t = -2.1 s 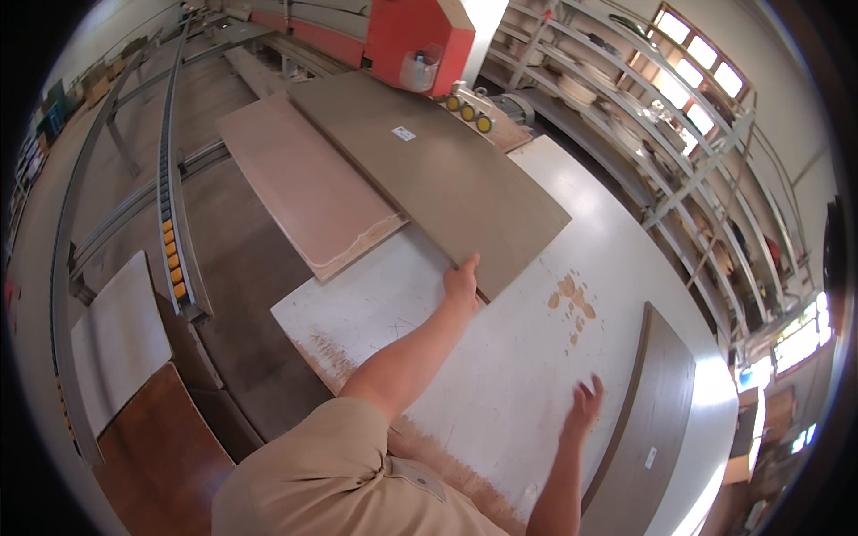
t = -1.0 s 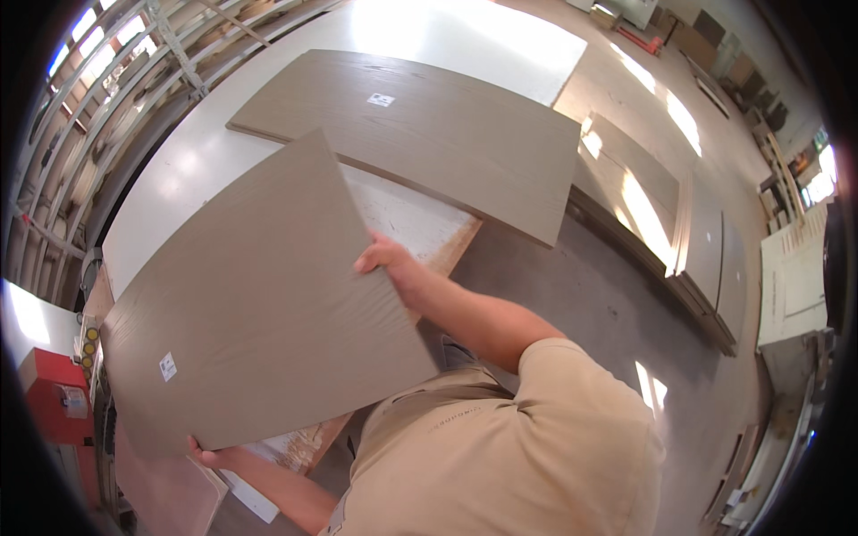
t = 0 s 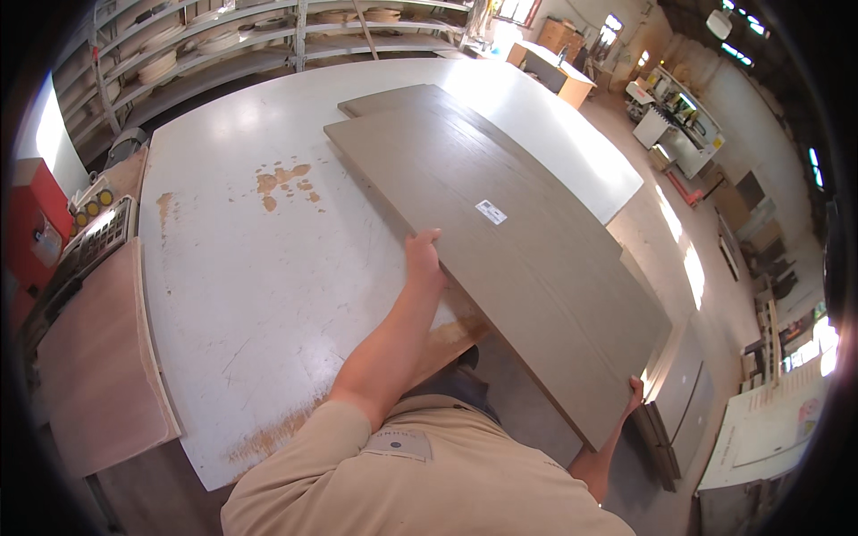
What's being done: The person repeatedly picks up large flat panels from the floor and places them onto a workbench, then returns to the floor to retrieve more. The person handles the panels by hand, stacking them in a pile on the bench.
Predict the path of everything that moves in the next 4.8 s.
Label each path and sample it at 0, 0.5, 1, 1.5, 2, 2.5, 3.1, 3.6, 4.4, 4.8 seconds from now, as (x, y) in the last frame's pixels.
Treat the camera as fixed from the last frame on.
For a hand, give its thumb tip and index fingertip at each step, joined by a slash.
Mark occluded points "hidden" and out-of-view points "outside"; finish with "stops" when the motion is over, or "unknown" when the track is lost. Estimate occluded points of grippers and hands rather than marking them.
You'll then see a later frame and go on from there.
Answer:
gray-brown wood-grain panel: (503, 248) (499, 222) (496, 190) (494, 184) (420, 139) stops
gray-brown wood-grain panel: hidden hidden (45, 324) (45, 324) (45, 324) (45, 324) (93, 326) (136, 324) (235, 404) (358, 382)
left hand: (437, 232)/(435, 222) (453, 230)/(424, 211) (461, 204)/(431, 187) (463, 198)/(427, 181) (314, 215)/(319, 211) (152, 344)/(163, 329) (150, 280)/(158, 273) (229, 280)/(235, 281) (308, 416)/(307, 406) (369, 416)/(389, 426)
right hand: (634, 375)/(624, 358) (614, 332)/(605, 326) (604, 288)/(592, 284) (606, 285)/(592, 281) (579, 245)/(583, 239) (388, 224)/(380, 204) (371, 223)/(365, 204) (259, 160)/(251, 137) (237, 254)/(230, 233) (371, 150)/(367, 144)

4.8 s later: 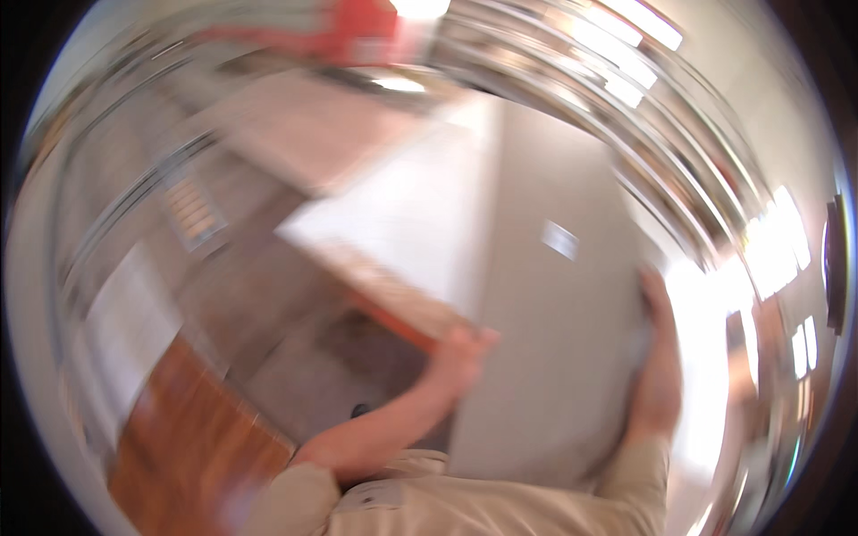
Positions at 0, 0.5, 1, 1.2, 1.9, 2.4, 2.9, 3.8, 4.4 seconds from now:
gray-brown wood-grain panel: (556, 295) (671, 472) (675, 434) (671, 419) (652, 432) (658, 437) (653, 461) (610, 511) outside
left hand: (492, 335)/(479, 359) (628, 467)/(621, 465) (619, 431)/(612, 399) (603, 450)/(591, 423) (588, 477)/(587, 444) (572, 499)/(567, 475) (567, 512)/(565, 502) (603, 478)/(590, 470) (520, 494)/(513, 488)
right hand: (643, 276)/(642, 274) (690, 459)/(689, 462) (678, 431)/(674, 429) (672, 445)/(669, 439) (659, 484)/(661, 473) (649, 502)/(649, 491) (646, 508)/(646, 498) outside outside

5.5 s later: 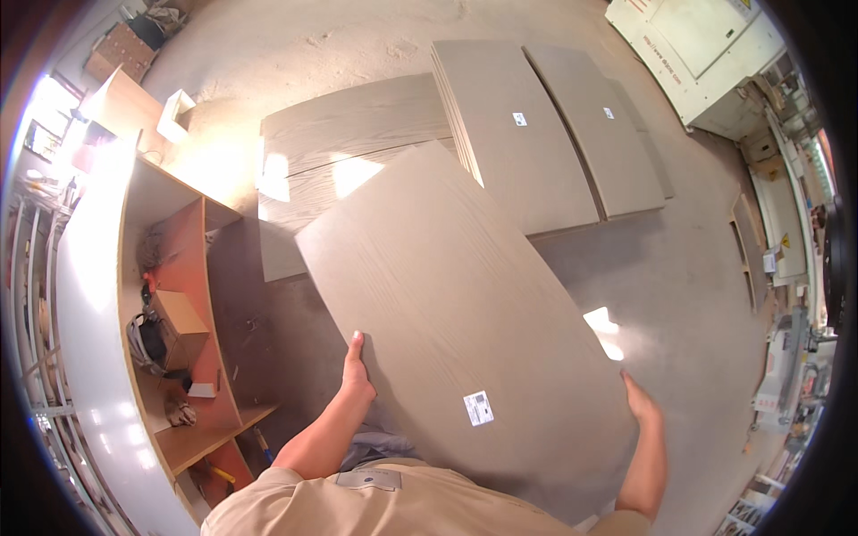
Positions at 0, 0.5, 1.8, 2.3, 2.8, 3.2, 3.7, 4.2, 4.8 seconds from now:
gray-brown wood-grain panel: (463, 328) (397, 237) (395, 159) (396, 157) (389, 160) (389, 160) (389, 160) hidden hidden
left hand: (359, 332)/(375, 336) (333, 252)/(344, 263) (347, 197)/(345, 203) (350, 193)/(345, 204) (345, 237)/(341, 242) (297, 357)/(300, 367) (277, 462)/(281, 460) outside outside
right hand: (623, 370)/(618, 375) (548, 358)/(541, 367) (450, 319)/(438, 334) (445, 304)/(432, 298) (428, 322)/(434, 329) (436, 356)/(439, 367) (360, 331)/(367, 324) outside outside

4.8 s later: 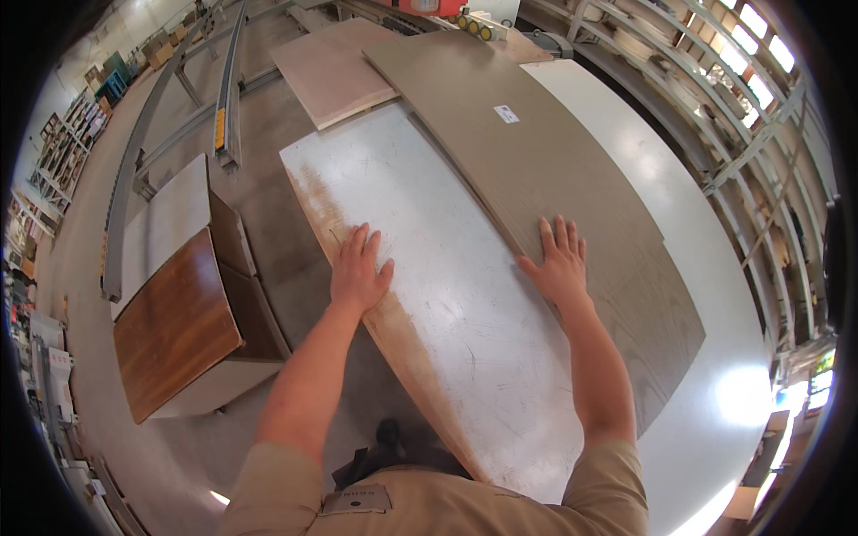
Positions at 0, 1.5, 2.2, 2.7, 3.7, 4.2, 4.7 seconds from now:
gray-brown wood-grain panel: (530, 154) (569, 231) (588, 304) (664, 379) (703, 381) (652, 448) (652, 448)
gray-brown wood-grain panel: hidden (360, 16) (360, 16) (360, 16) (370, 24) (392, 82) (469, 131)
left hand: (387, 262)/(374, 234) (381, 257)/(367, 231) (534, 299)/(511, 267) (636, 331)/(634, 302) (458, 129)/(457, 133) (412, 228)/(421, 227) (354, 187)/(381, 193)
right hand: (524, 261)/(547, 222) (673, 260)/(677, 265) (662, 398)/(666, 407) (640, 455)/(652, 461) (647, 314)/(672, 294) (551, 140)/(559, 144) (570, 190)/(572, 209)

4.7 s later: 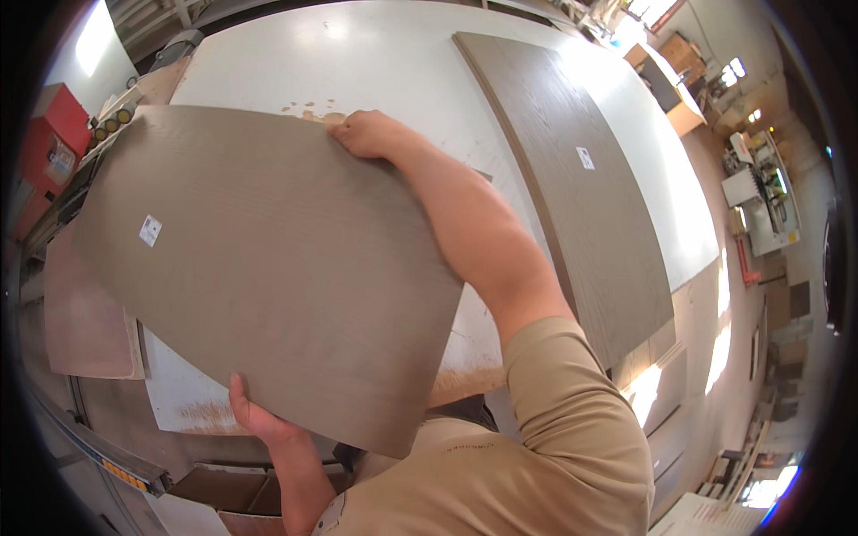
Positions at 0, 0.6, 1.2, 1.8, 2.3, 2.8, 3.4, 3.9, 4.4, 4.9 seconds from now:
gray-brown wood-grain panel: (268, 261) (573, 294) (569, 241) (577, 164) (565, 148) (547, 108) stops
gray-brown wood-grain panel: hidden hidden hidden hidden (50, 218) (50, 218) (50, 218) (97, 190) (122, 189) (178, 257)
left hand: (231, 373)/(244, 342) (425, 280)/(457, 274) (510, 233)/(484, 204) (560, 246)/(535, 205) (562, 237)/(538, 202) (271, 238)/(276, 225) (179, 230)/(193, 221) (150, 206)/(165, 196) (215, 194)/(218, 200) (315, 325)/(314, 317)
right hand: (336, 126)/(350, 135) (608, 216)/(607, 224) (645, 244)/(645, 245) (640, 199)/(639, 205) (634, 205)/(632, 197) (539, 135)/(543, 109) (408, 163)/(402, 140) (410, 165)/(405, 142) (401, 137)/(405, 101) (289, 94)/(287, 105)

